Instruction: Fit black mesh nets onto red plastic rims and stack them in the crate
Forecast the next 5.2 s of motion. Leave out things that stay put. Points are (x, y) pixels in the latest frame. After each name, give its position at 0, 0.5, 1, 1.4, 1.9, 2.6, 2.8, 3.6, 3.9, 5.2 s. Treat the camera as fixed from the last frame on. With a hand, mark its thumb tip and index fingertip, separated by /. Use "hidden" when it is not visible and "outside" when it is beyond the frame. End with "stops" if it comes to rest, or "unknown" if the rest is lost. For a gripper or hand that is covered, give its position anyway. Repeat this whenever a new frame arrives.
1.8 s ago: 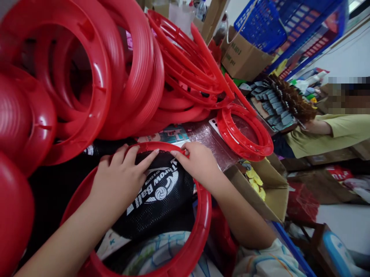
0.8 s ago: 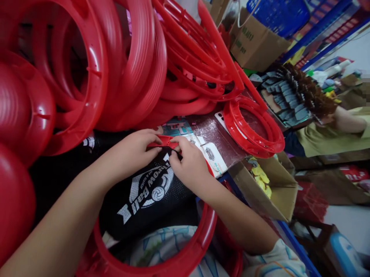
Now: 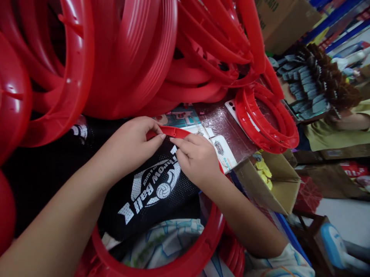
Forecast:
red plastic rim: (151, 208) (150, 208) (151, 209) (150, 207) (150, 207) (149, 208) (149, 208) (150, 207) (152, 210) (174, 197)
left hand: (164, 134)/(164, 137) (166, 133)/(161, 139) (170, 143)/(177, 142) (169, 146)/(178, 143) (168, 145)/(179, 136) (169, 146)/(178, 137) (168, 147)/(177, 137) (168, 147)/(177, 137) (167, 145)/(173, 129) (102, 175)/(111, 162)
right hand: (179, 143)/(169, 138) (179, 145)/(170, 138) (189, 140)/(190, 151) (191, 139)/(191, 149) (189, 138)/(190, 147) (197, 146)/(193, 142) (197, 145)/(194, 141) (196, 145)/(192, 140) (206, 149)/(207, 143) (176, 157)/(185, 149)

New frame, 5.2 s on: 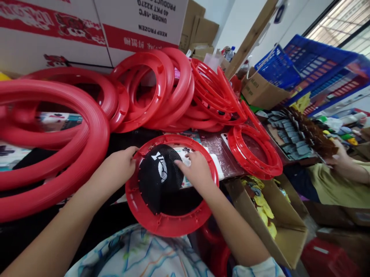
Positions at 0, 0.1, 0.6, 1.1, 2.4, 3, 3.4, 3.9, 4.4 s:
red plastic rim: (172, 185) (171, 183) (167, 182) (162, 175) (162, 176) (162, 176) (162, 175) (162, 176) (161, 178)
left hand: (137, 155)/(141, 152) (138, 153)/(140, 155) (158, 142)/(163, 142) (161, 139)/(161, 144) (160, 138)/(158, 143) (159, 137)/(157, 142) (160, 135)/(163, 136) (164, 145)/(170, 139) (163, 145)/(166, 140)
right hand: (179, 157)/(185, 155) (170, 162)/(178, 163) (172, 147)/(169, 147) (167, 138)/(167, 140) (163, 137)/(167, 142) (164, 137)/(170, 140) (170, 138)/(172, 142) (174, 135)/(175, 141) (174, 135)/(176, 142)

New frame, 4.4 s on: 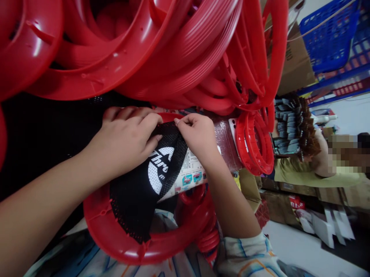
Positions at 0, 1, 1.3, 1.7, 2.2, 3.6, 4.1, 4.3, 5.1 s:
left hand: (157, 134)/(161, 123) (158, 134)/(165, 124) (154, 131)/(154, 110) (149, 130)/(151, 105) (150, 131)/(155, 116) (162, 117)/(164, 122) (167, 120)/(164, 122) (167, 117)/(162, 120) (162, 118)/(158, 118)
right hand: (176, 118)/(178, 129) (175, 118)/(177, 127) (171, 132)/(178, 132) (177, 147)/(182, 151) (178, 130)/(176, 133) (176, 126)/(176, 129) (179, 122)/(175, 114) (179, 121)/(175, 115) (176, 119)/(172, 116)

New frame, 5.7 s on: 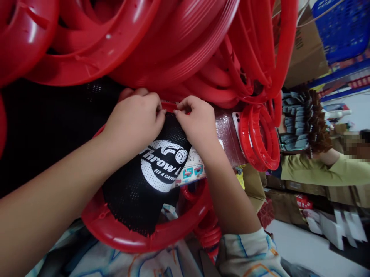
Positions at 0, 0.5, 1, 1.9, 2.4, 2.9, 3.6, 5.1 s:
left hand: (162, 108)/(162, 111) (163, 111)/(168, 114) (160, 113)/(167, 108) (165, 132)/(182, 121) (167, 133)/(182, 122) (167, 130)/(175, 112) (168, 130)/(175, 114) (168, 130)/(181, 121)
right hand: (179, 109)/(176, 110) (178, 109)/(176, 110) (180, 113)/(178, 111) (192, 120)/(191, 109) (194, 122)/(190, 113) (188, 135)/(192, 123) (199, 124)/(205, 116) (200, 127)/(201, 118)

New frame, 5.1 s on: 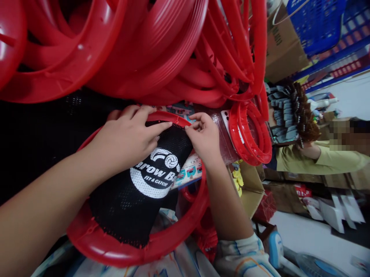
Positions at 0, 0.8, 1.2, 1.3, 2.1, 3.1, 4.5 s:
red plastic rim: (139, 188) (154, 180) (150, 184) (150, 186) (140, 186) (140, 182) (139, 182)
black mesh net with Throw Ball logo: (140, 179) (147, 174) (146, 182) (147, 184) (143, 183) stops
left hand: (155, 134)/(169, 124) (144, 124)/(146, 102) unknown
right hand: (188, 128)/(189, 119) (205, 155)/(211, 140) (163, 145)/(165, 141) (158, 144)/(161, 140) (156, 117)/(157, 122) (157, 119)/(147, 114) (161, 109)/(163, 119)

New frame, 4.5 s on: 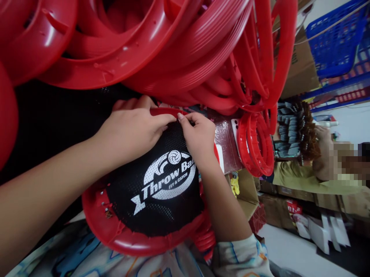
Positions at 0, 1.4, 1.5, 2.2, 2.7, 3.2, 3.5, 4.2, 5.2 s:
red plastic rim: (150, 180) (145, 183) (145, 183) (148, 187) (148, 184) (144, 184) (143, 184) (141, 183) (145, 184)
left hand: (167, 124)/(173, 118) (164, 126)/(170, 122) (164, 126)/(170, 122) (163, 130)/(160, 126) (192, 128)/(189, 131) (194, 126)/(186, 127) (192, 125)/(185, 127) (192, 123)/(185, 124) (191, 120)/(189, 121)
right hand: (180, 112)/(179, 121) (190, 120)/(192, 114) (189, 121)/(191, 114) (196, 136)/(198, 141) (193, 136)/(194, 133) (200, 132)/(200, 138) (199, 131)/(199, 138) (198, 130)/(197, 136) (201, 130)/(203, 141)

